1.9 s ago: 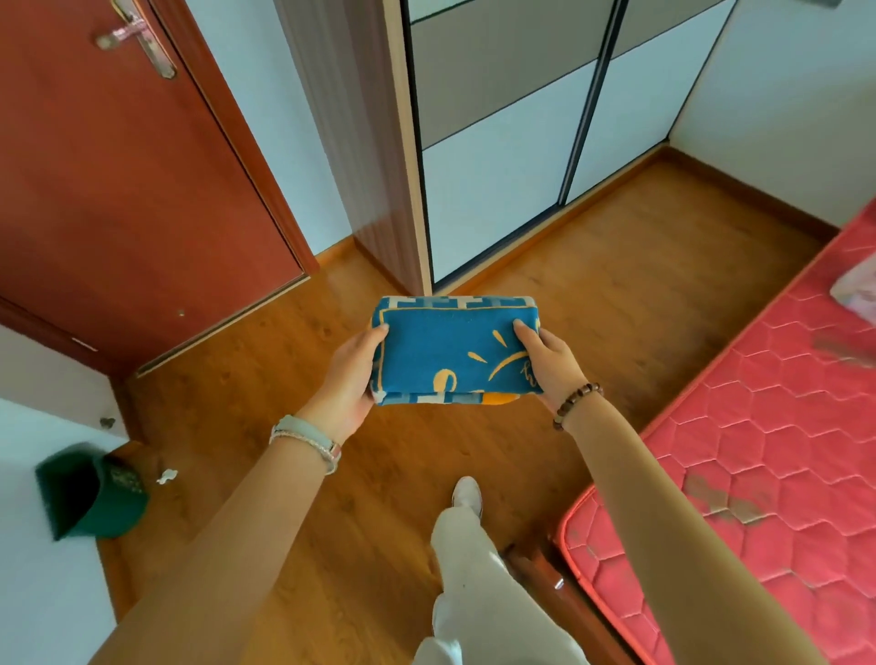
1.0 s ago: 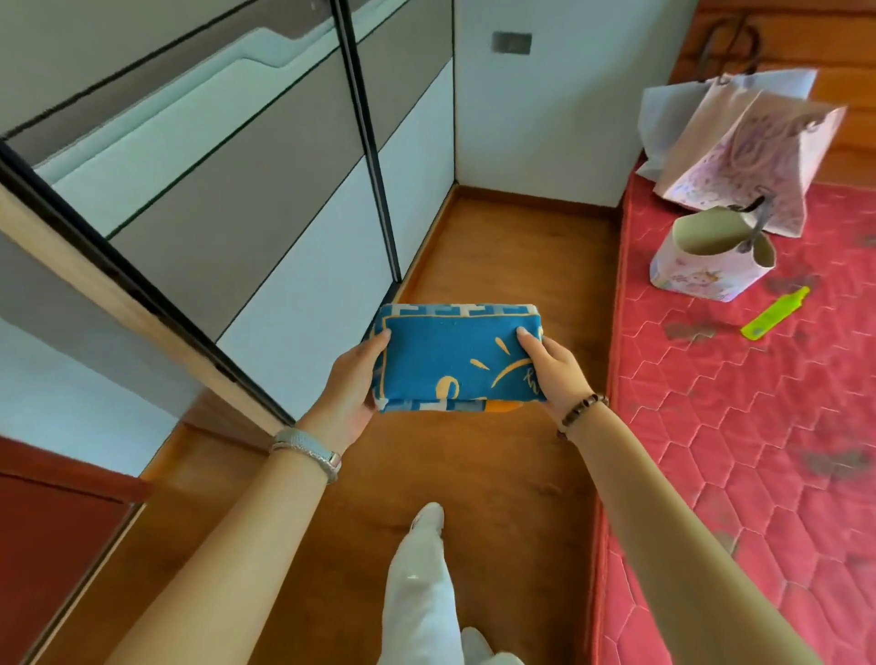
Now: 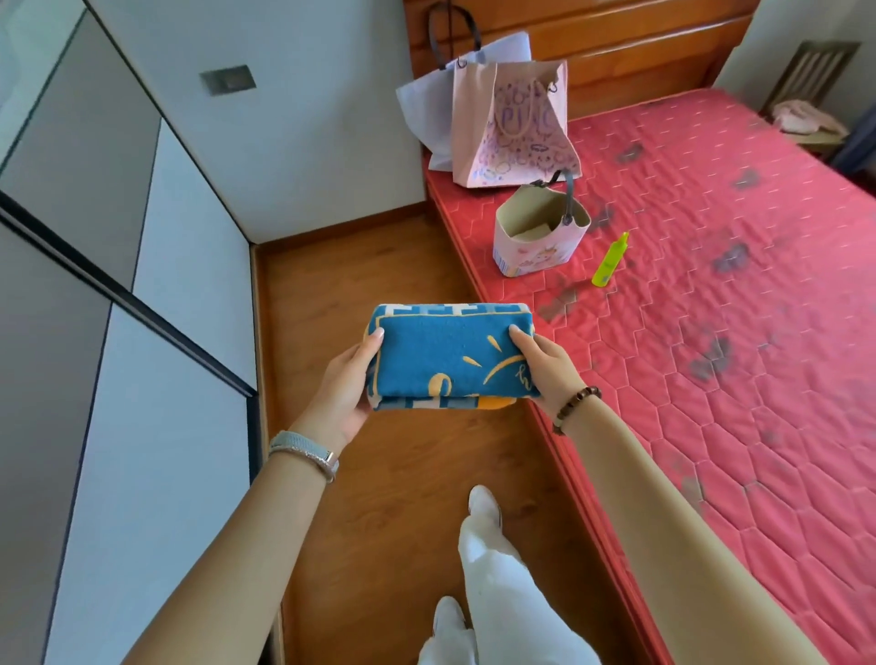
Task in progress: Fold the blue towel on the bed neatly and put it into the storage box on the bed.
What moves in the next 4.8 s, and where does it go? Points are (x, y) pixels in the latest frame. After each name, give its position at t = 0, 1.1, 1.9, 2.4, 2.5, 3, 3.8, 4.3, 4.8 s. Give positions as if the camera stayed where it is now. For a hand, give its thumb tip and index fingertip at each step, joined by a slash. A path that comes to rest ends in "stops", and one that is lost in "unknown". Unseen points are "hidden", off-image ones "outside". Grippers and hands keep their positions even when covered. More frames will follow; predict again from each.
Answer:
blue patterned towel: (450, 357) (481, 196) (491, 144) (520, 119) (522, 121) (507, 136) (497, 173) (508, 192) (529, 215)
left hand: (384, 331)/(396, 333) (440, 160)/(448, 170) (465, 107)/(475, 121) (500, 88)/(511, 96) (506, 91)/(515, 98) (510, 122)/(515, 136) (503, 163)/(507, 172) (510, 179)/(507, 188) (521, 205)/(529, 211)
right hand: (508, 330)/(501, 339) (525, 187)/(520, 200) (523, 149)/(519, 160) (538, 120)/(541, 136) (535, 118)/(540, 139) (503, 132)/(514, 143) (510, 169)/(523, 182) (517, 193)/(531, 200) (530, 209)/(545, 215)

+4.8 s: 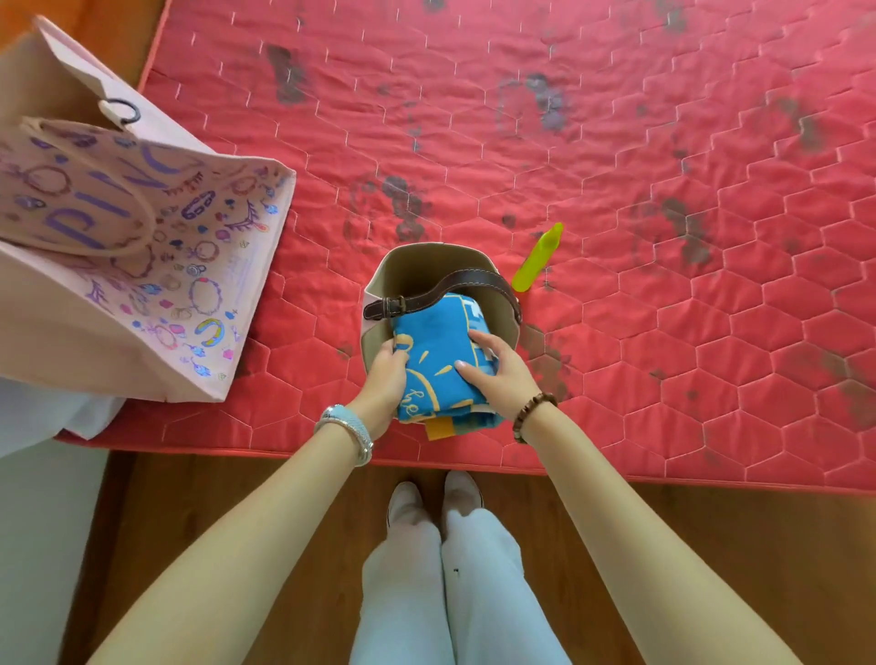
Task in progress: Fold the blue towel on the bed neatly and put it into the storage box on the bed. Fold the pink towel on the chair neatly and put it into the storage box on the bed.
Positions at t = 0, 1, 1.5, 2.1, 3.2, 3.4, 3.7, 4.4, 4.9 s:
left hand: (405, 358)/(416, 344) (419, 355)/(410, 294) (422, 362)/(416, 305) (428, 365)/(404, 340) (179, 148)/(289, 148) (291, 137)/(388, 162) (639, 271)/(624, 245) outside unknown
right hand: (457, 363)/(467, 334) (448, 366)/(443, 309) (435, 366)/(441, 317) (447, 354)/(468, 341) (861, 269)/(716, 245) outside outside unknown

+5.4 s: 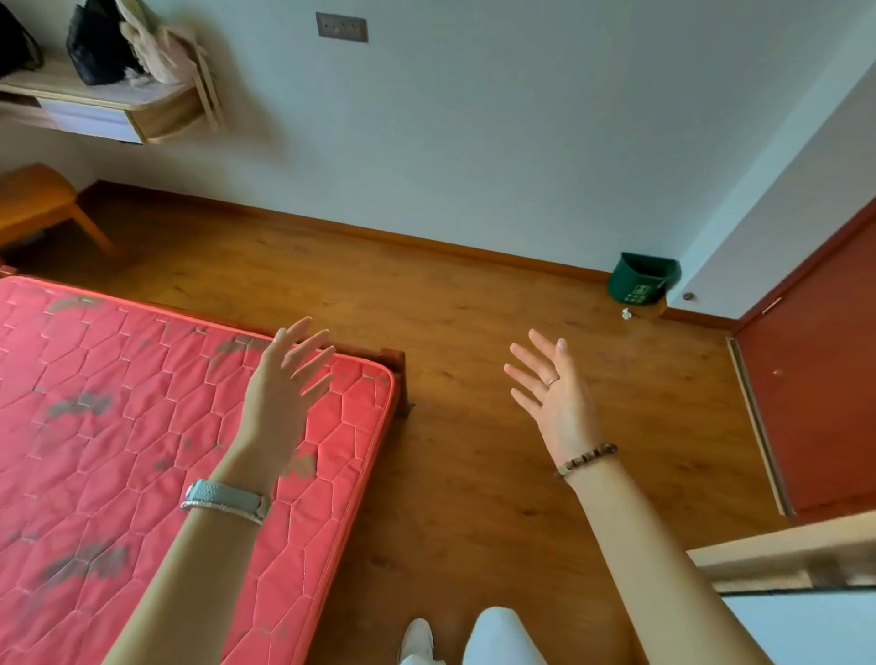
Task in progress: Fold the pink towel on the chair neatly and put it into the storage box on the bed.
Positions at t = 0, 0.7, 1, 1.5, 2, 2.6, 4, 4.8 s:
left hand: (286, 332)/(313, 318) (423, 209)/(434, 207) (421, 184)/(430, 184) (379, 127)/(389, 129) (322, 96)/(324, 102) (272, 84)/(269, 82) (36, 50)/(29, 61) outside
right hand: (559, 339)/(527, 332) (618, 206)/(588, 212) (604, 175)/(576, 183) (536, 117)/(517, 126) (464, 80)/(450, 89) (369, 46)/(357, 53) (133, 22)/(118, 31) (30, 6)/(16, 18)

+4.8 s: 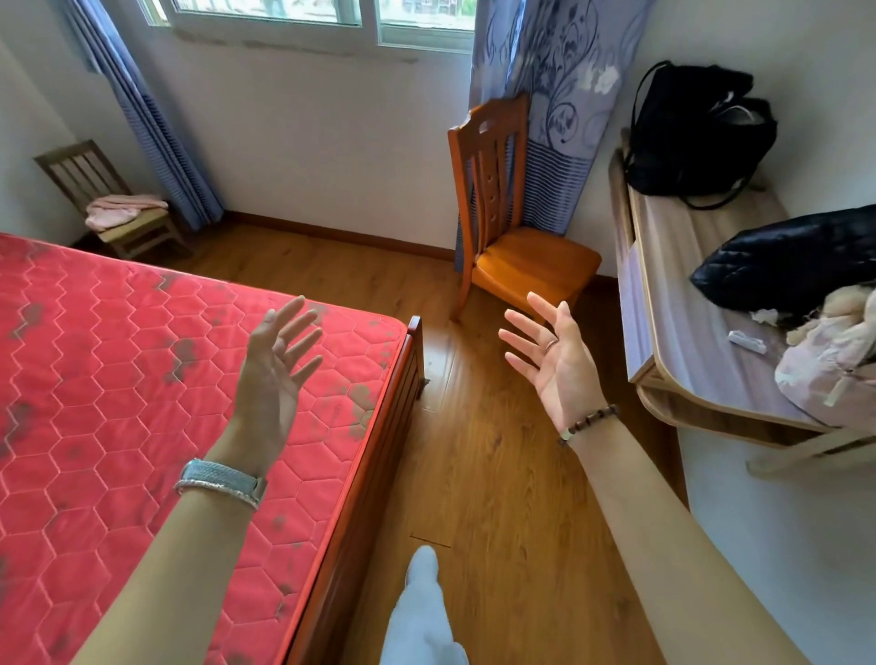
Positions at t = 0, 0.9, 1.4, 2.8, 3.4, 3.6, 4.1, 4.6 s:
left hand: (275, 312)/(308, 295) (338, 163)/(356, 164) (365, 128)/(372, 130) (275, 84)/(278, 85) (228, 83)/(225, 90) (223, 76)/(219, 88) (176, 85)/(176, 90) (83, 58)/(86, 66)
right hand: (558, 302)/(528, 292) (518, 158)/(501, 163) (517, 115)/(500, 120) (382, 48)/(369, 58) (298, 49)/(287, 60) (287, 49)/(277, 62) (238, 48)/(228, 59) (161, 31)/(151, 44)

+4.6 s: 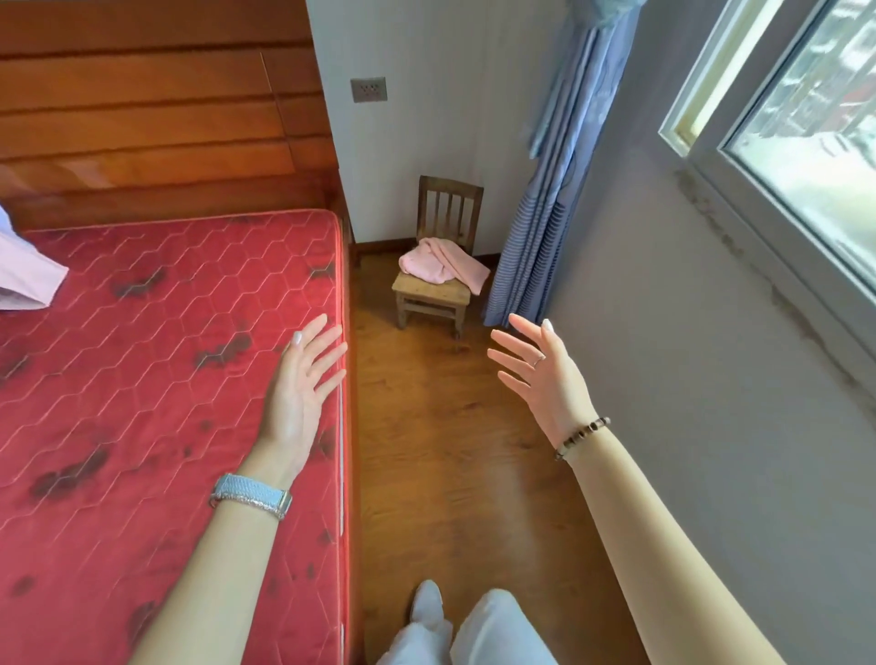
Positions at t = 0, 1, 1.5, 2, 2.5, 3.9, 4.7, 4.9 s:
pink towel: (442, 263) (442, 263) (442, 263) (442, 263) (442, 263) (401, 180) (220, 255) (181, 296)
left hand: (299, 333)/(327, 316) (343, 162)/(355, 162) (338, 135)/(350, 145) (351, 167)/(360, 170) (399, 234)/(398, 231) (381, 170)/(381, 177) (188, 279)/(199, 286) (145, 323)/(160, 334)
right hand: (540, 319)/(507, 314) (502, 149)/(483, 159) (461, 116)/(460, 141) (449, 170)/(454, 167) (447, 240)/(455, 236) (424, 176)/(425, 174) (253, 221)/(246, 219) (216, 255)/(211, 254)

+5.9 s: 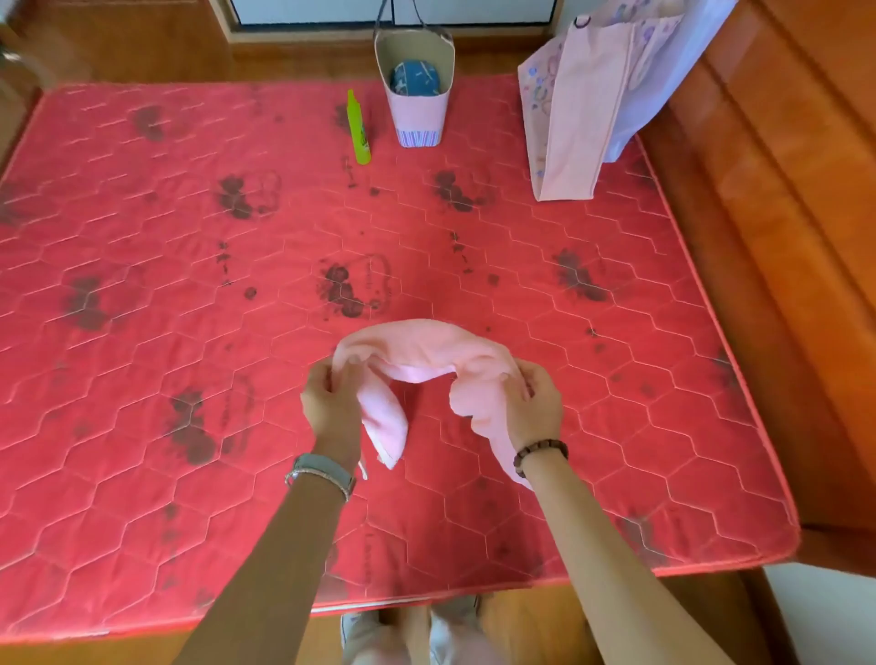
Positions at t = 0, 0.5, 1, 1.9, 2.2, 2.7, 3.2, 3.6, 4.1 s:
pink towel: (424, 357) (425, 401) (414, 441) (424, 434) (421, 442) (418, 447) (419, 448) (418, 398) (422, 408)
left hand: (355, 359)/(352, 370) (370, 381)/(369, 377) (361, 436)/(369, 444) (366, 440)/(351, 429) (383, 457)/(342, 436) (378, 394)/(376, 404) (368, 391)/(373, 402) (340, 349)/(344, 361) (351, 375)/(338, 371)
right hand: (502, 382)/(501, 363) (469, 447)/(467, 436) (456, 438)/(459, 425) (486, 426)/(483, 418) (468, 418)/(468, 405) (431, 413)/(429, 404) (428, 401)/(424, 394) (467, 351)/(453, 334) (476, 367)/(472, 353)

